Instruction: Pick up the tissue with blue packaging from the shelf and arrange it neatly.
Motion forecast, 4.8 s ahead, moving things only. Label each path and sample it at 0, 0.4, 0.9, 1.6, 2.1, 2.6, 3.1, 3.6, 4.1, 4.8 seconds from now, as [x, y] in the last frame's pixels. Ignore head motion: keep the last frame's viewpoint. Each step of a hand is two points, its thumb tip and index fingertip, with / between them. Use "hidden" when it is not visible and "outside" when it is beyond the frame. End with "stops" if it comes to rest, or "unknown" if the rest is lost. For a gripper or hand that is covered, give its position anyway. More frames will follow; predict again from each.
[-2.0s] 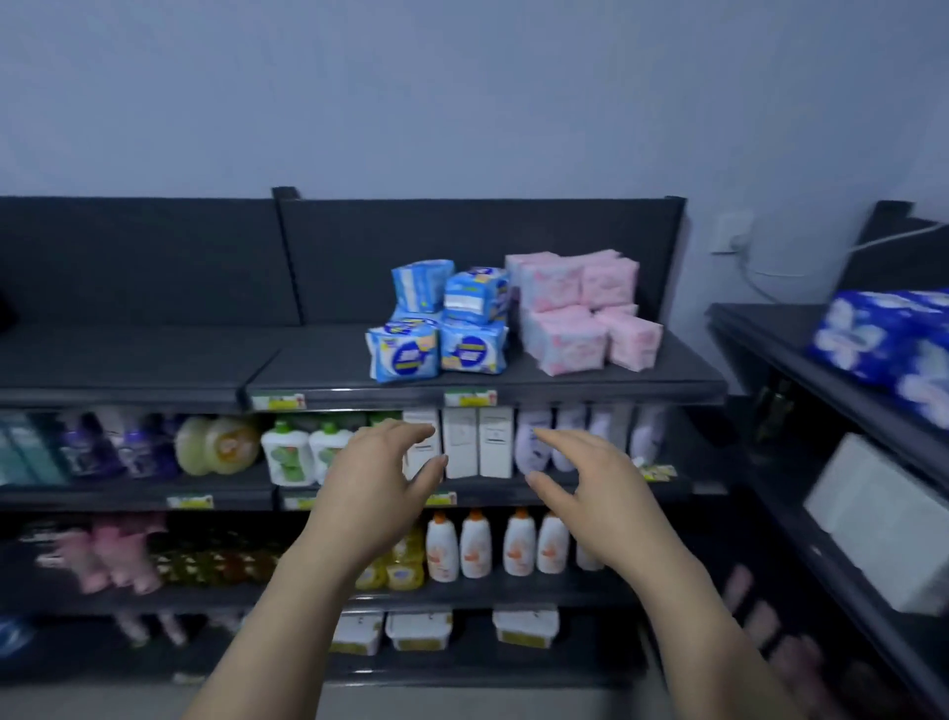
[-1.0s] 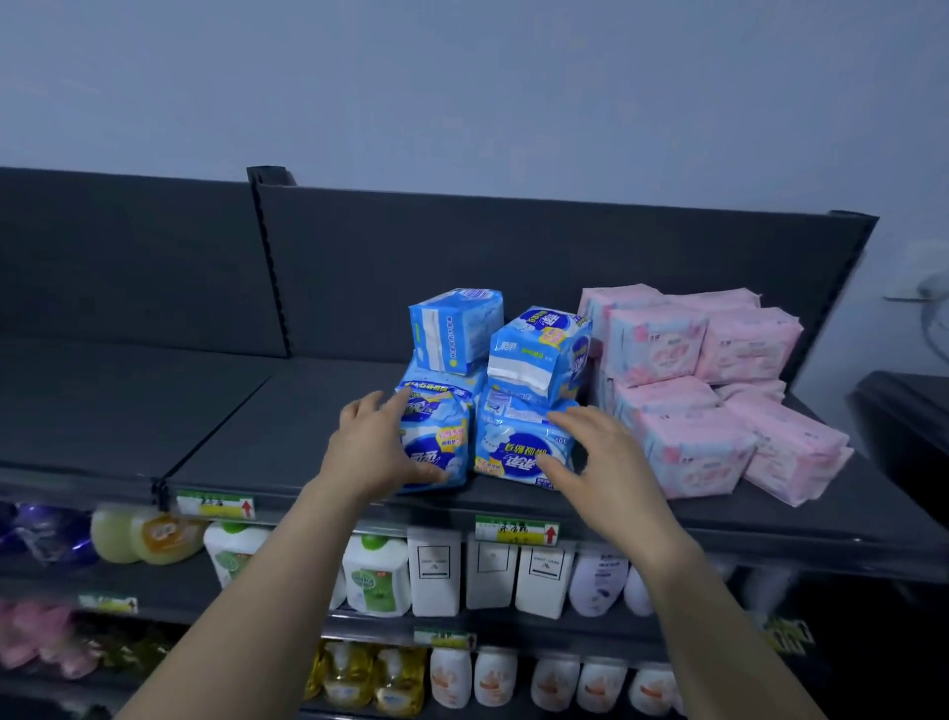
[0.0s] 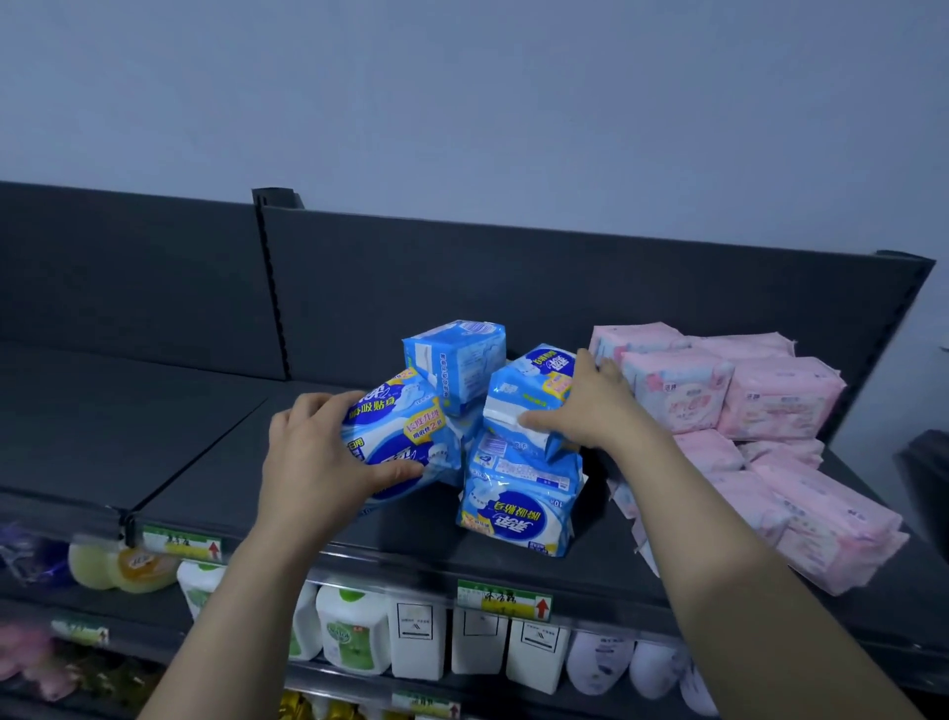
blue tissue pack: [400, 435] [397, 431] [411, 418] outside hidden hidden hidden hidden hidden hidden
blue tissue pack: [534, 396] [538, 384] [603, 413] hidden hidden hidden hidden hidden hidden hidden
left hand: [421, 462]/[365, 389] [417, 459]/[361, 389] [440, 452]/[396, 367] outside unknown
right hand: [517, 419]/[578, 348] [535, 415]/[565, 339] [604, 470]/[625, 369] unknown

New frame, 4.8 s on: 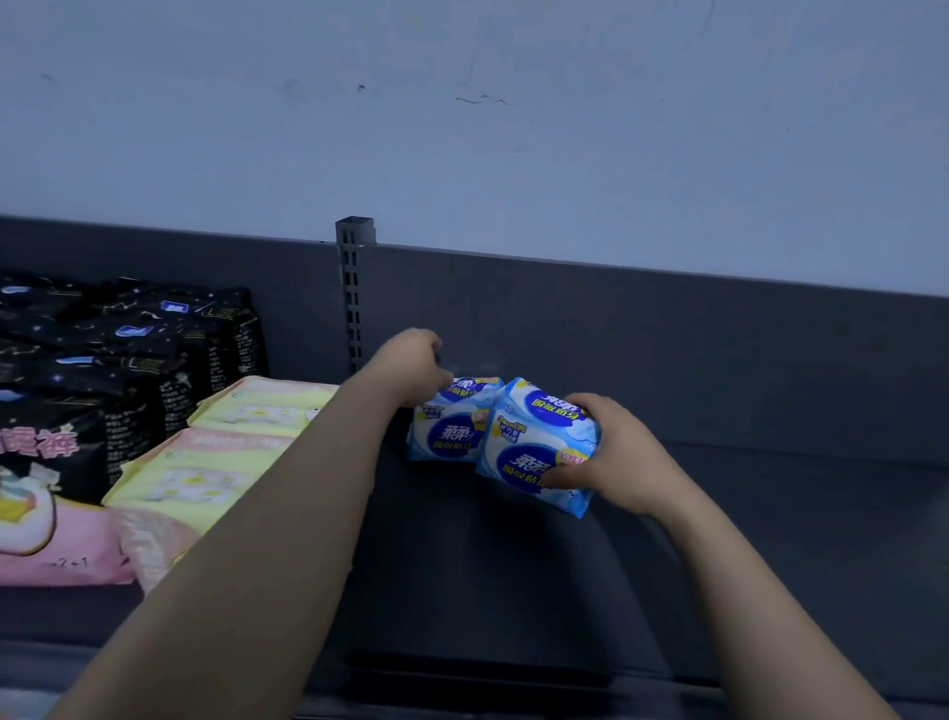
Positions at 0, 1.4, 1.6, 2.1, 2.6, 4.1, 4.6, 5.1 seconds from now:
blue tissue pack: [449, 420] [454, 398] stops
blue tissue pack: [538, 444] [458, 454] stops
left hand: [448, 374]/[435, 350] [304, 550]/[284, 498] outside/[125, 710] unknown
right hand: [542, 480]/[553, 414] [411, 604]/[421, 512] outside/[302, 641] unknown

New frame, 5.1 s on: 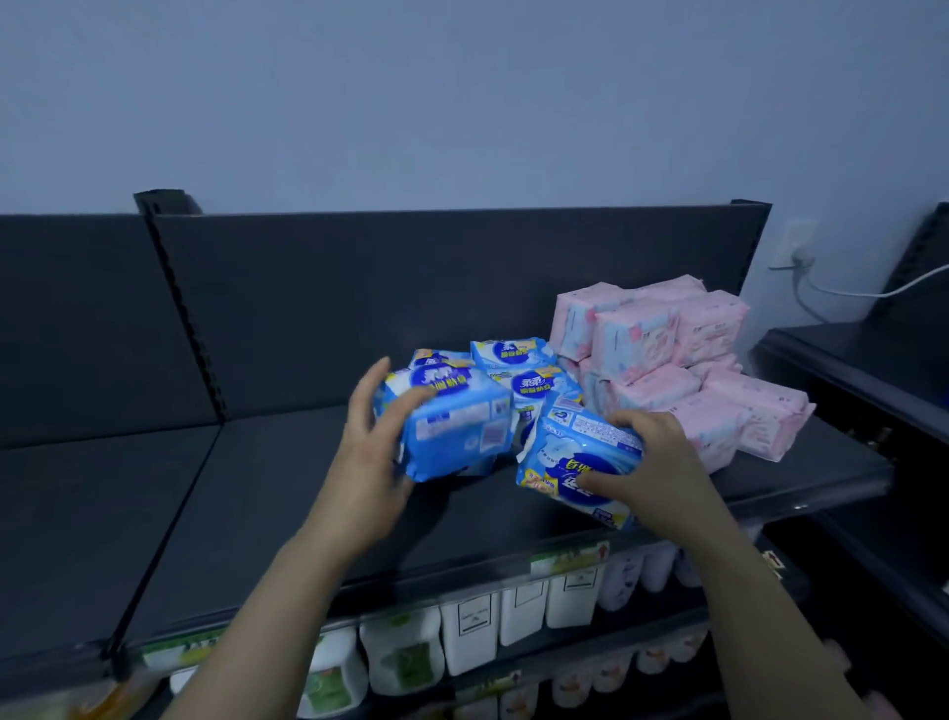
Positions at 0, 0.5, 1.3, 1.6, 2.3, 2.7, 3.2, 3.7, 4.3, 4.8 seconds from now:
blue tissue pack: [445, 420] [440, 478] [688, 497] outside hidden hidden hidden hidden hidden hidden
blue tissue pack: [581, 462] [567, 476] [940, 626] outside hidden hidden hidden hidden hidden hidden
left hand: [408, 465]/[435, 395] [436, 495]/[384, 425] [718, 547]/[665, 450] outside unknown
right hand: [578, 485]/[598, 424] [559, 498]/[584, 437] [909, 652]/outside outside unknown

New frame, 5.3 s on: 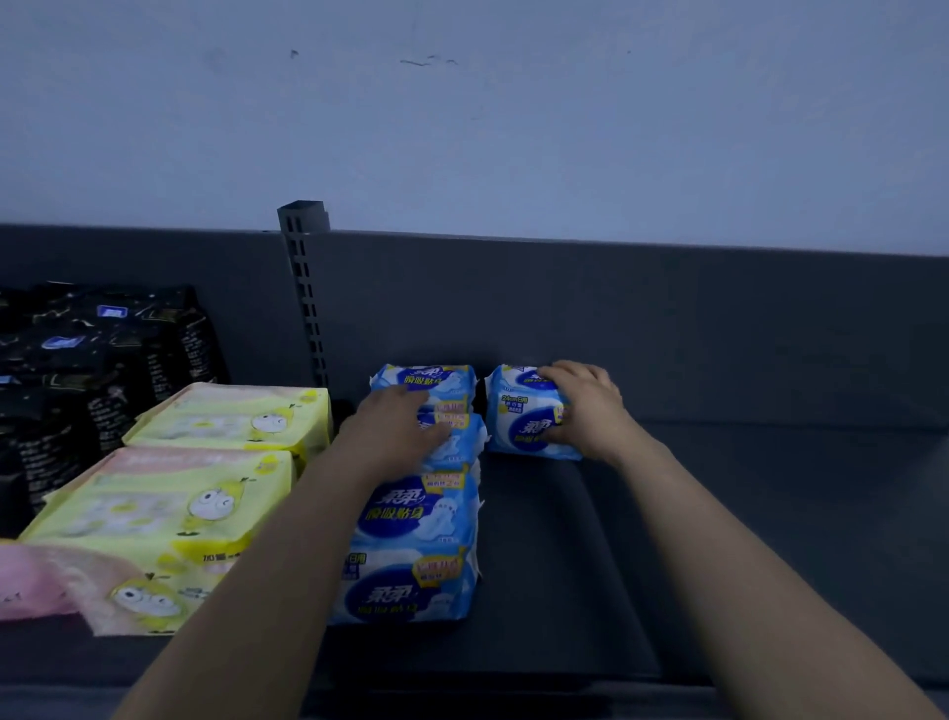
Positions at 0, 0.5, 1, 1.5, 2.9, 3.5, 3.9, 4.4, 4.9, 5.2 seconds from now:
left hand: [449, 423]/[427, 393] [443, 410]/[421, 388] [419, 561]/[395, 513] outside unknown
right hand: [537, 430]/[538, 364] [543, 437]/[547, 365] [533, 569]/[524, 495] outside unknown

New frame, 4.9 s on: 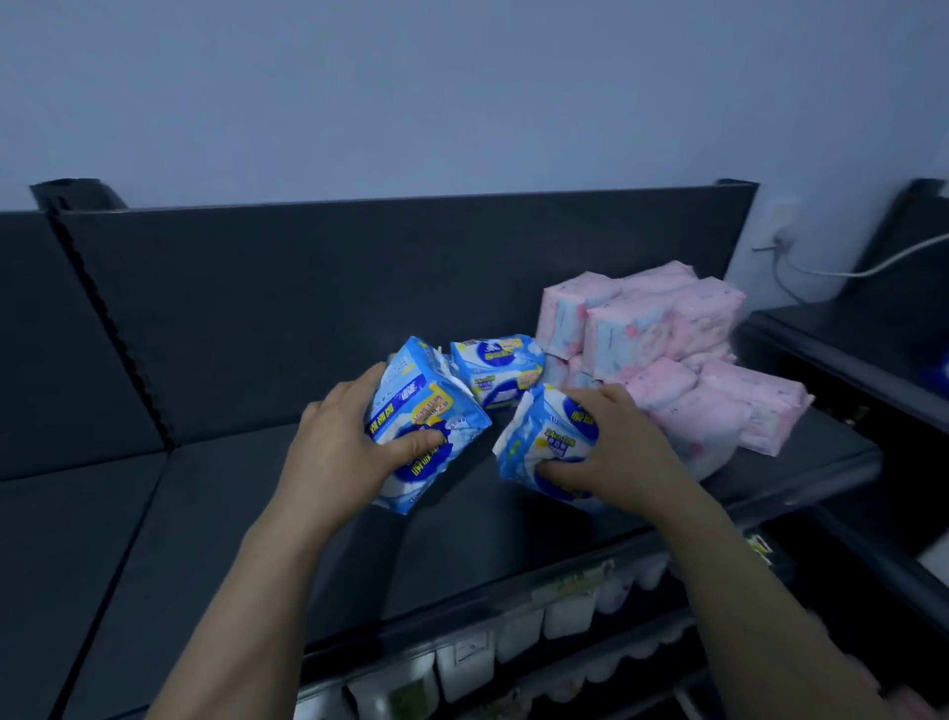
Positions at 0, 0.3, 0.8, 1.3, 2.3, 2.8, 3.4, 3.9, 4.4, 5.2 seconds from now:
blue tissue pack: [423, 423] [589, 449] outside hidden hidden hidden hidden hidden hidden hidden
blue tissue pack: [552, 444] [751, 490] outside hidden hidden hidden hidden hidden hidden hidden
left hand: [444, 438]/[413, 372] [607, 459]/[567, 413] outside unknown
right hand: [538, 474]/[553, 402] [737, 515]/[768, 465] unknown

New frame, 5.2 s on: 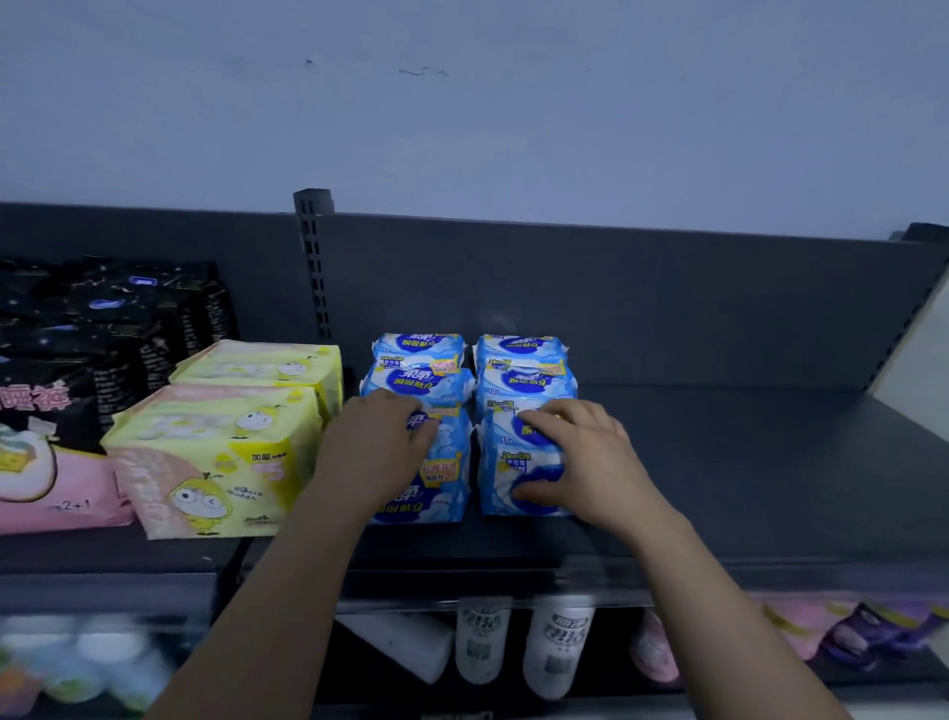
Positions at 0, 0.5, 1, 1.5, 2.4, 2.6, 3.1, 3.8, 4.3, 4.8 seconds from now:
blue tissue pack: [528, 456] [526, 466] [547, 489] hidden hidden hidden hidden hidden hidden hidden
left hand: [434, 412]/[420, 415] [416, 445]/[404, 431] [269, 668]/[248, 635] unknown
right hand: [511, 490]/[517, 411] [531, 494]/[542, 439] [408, 643]/[405, 570] outside unknown

